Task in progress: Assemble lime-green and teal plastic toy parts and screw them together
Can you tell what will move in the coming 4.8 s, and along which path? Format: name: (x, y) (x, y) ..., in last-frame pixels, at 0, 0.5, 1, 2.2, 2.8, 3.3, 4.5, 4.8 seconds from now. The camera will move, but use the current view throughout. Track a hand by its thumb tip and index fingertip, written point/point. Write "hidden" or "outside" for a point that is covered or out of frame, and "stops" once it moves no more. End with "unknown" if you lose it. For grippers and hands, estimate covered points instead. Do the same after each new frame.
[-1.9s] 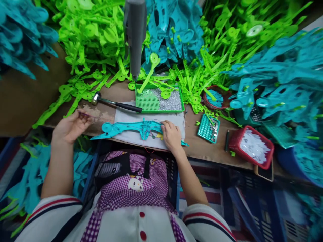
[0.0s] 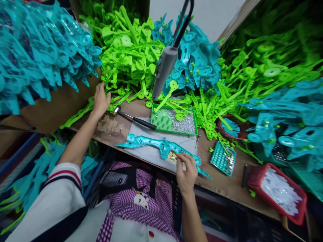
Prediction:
lime-green plastic arm with disc end: hidden (103, 111) (129, 123) (164, 146) (130, 126) (125, 131) (130, 131) (129, 131)
small hammer with black grip: (135, 119) (135, 119) (135, 119) (145, 106) stops
left hand: (111, 92)/(108, 84) (108, 100)/(109, 96) (105, 129)/(108, 131) (144, 116)/(148, 108) (121, 146)/(123, 146) (124, 153)/(127, 156) (125, 141)/(130, 141) (122, 140)/(124, 149)
right hand: (179, 158)/(175, 154) (168, 158)/(164, 155) (149, 128)/(146, 115) (179, 171)/(179, 169) (133, 143)/(134, 132) (133, 146)/(129, 139) (145, 142)/(145, 148) (150, 141)/(150, 145)

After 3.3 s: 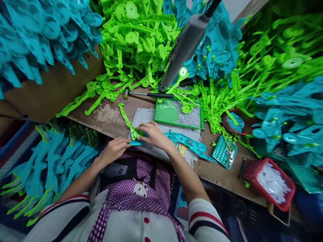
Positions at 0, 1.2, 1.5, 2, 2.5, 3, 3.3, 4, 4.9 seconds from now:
lime-green plastic arm with disc end: (128, 122) (134, 122) (133, 121) (134, 120) (132, 119) (135, 123) (134, 126) stops
left hand: (127, 144)/(130, 147) (129, 133)/(134, 133) (125, 132)/(127, 140) (129, 138)/(130, 141) (128, 137)/(127, 141) (130, 111)/(135, 110) (129, 116)/(132, 114) stops
right hand: (136, 138)/(132, 130) (150, 135)/(150, 141) (155, 133)/(154, 137) (130, 147)/(123, 126) (126, 135)/(130, 134) (136, 110)/(136, 112) (132, 115)/(133, 116) stops

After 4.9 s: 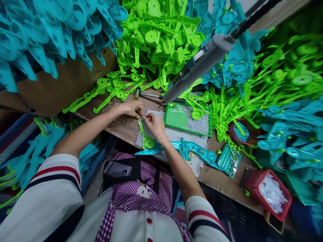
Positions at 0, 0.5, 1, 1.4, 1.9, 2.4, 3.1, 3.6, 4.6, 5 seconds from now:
lime-green plastic arm with disc end: (142, 128) (142, 128) (139, 121) (140, 123) (140, 123) (141, 128) stops
right hand: (142, 117)/(142, 118) (143, 119)/(142, 122) (136, 121)/(136, 121) (139, 125)/(141, 123) (141, 125)/(139, 126) (148, 124)/(145, 122) (140, 131)/(145, 132) stops

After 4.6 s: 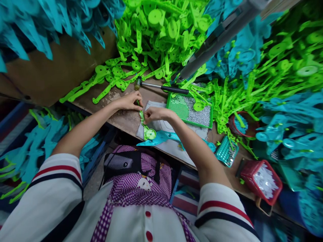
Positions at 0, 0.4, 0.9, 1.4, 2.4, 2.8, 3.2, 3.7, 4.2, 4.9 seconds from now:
teal plastic bow-shaped toy body: (177, 138) (177, 138) (177, 138) (177, 138) (177, 138) (186, 140) stops
left hand: (141, 110)/(141, 107) (142, 110)/(141, 107) (142, 110)/(141, 107) (142, 110)/(141, 107) (142, 111)/(141, 107) (142, 109)/(142, 106) (145, 125)/(148, 125) (145, 125)/(146, 125) stops
right hand: (144, 124)/(148, 121) (144, 123)/(147, 123) (144, 124)/(148, 122) (144, 124)/(149, 123) (148, 127)/(147, 127) (150, 132)/(149, 135) (148, 132)/(147, 134) (147, 134)/(146, 137) (155, 136)/(149, 132) (164, 143)/(157, 137)

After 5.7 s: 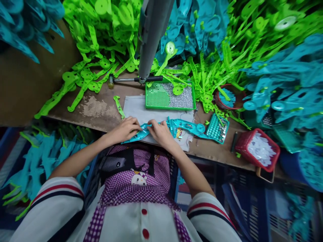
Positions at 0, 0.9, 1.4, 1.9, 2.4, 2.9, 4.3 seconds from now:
lime-green plastic arm with disc end: (122, 113) (122, 112) (121, 112) (123, 114) (122, 112) (123, 113) (125, 119)
left hand: (138, 130)/(143, 131) (138, 131)/(142, 131) (134, 129)/(140, 126) (119, 111)/(124, 108) (121, 112)/(122, 110) stops
right hand: (148, 126)/(147, 125) (157, 123)/(159, 126) (151, 125)/(148, 122) (118, 115)/(122, 110) (122, 119)/(122, 118) (122, 120)/(122, 117) (127, 119)/(123, 119)

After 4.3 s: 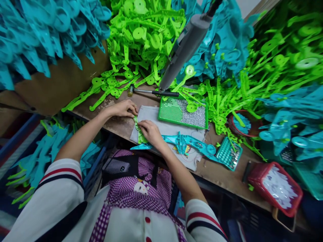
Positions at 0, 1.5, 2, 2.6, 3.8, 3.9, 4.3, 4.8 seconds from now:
translucent white plastic blade piece: hidden hidden hidden hidden (191, 153) (164, 147) (120, 124) (132, 124)
left hand: (136, 118)/(137, 117) (135, 116)/(137, 114) (133, 108)/(135, 106) (133, 107)/(135, 107) (133, 134)/(138, 126) (142, 156)/(147, 144) (123, 131)/(121, 126) (135, 127)/(131, 123)
right hand: (140, 126)/(135, 125) (205, 105)/(199, 104) (195, 94)/(189, 92) (195, 91)/(190, 90) (228, 152)/(225, 142) (189, 148)/(183, 139) (152, 130)/(150, 123) (144, 133)/(140, 130)

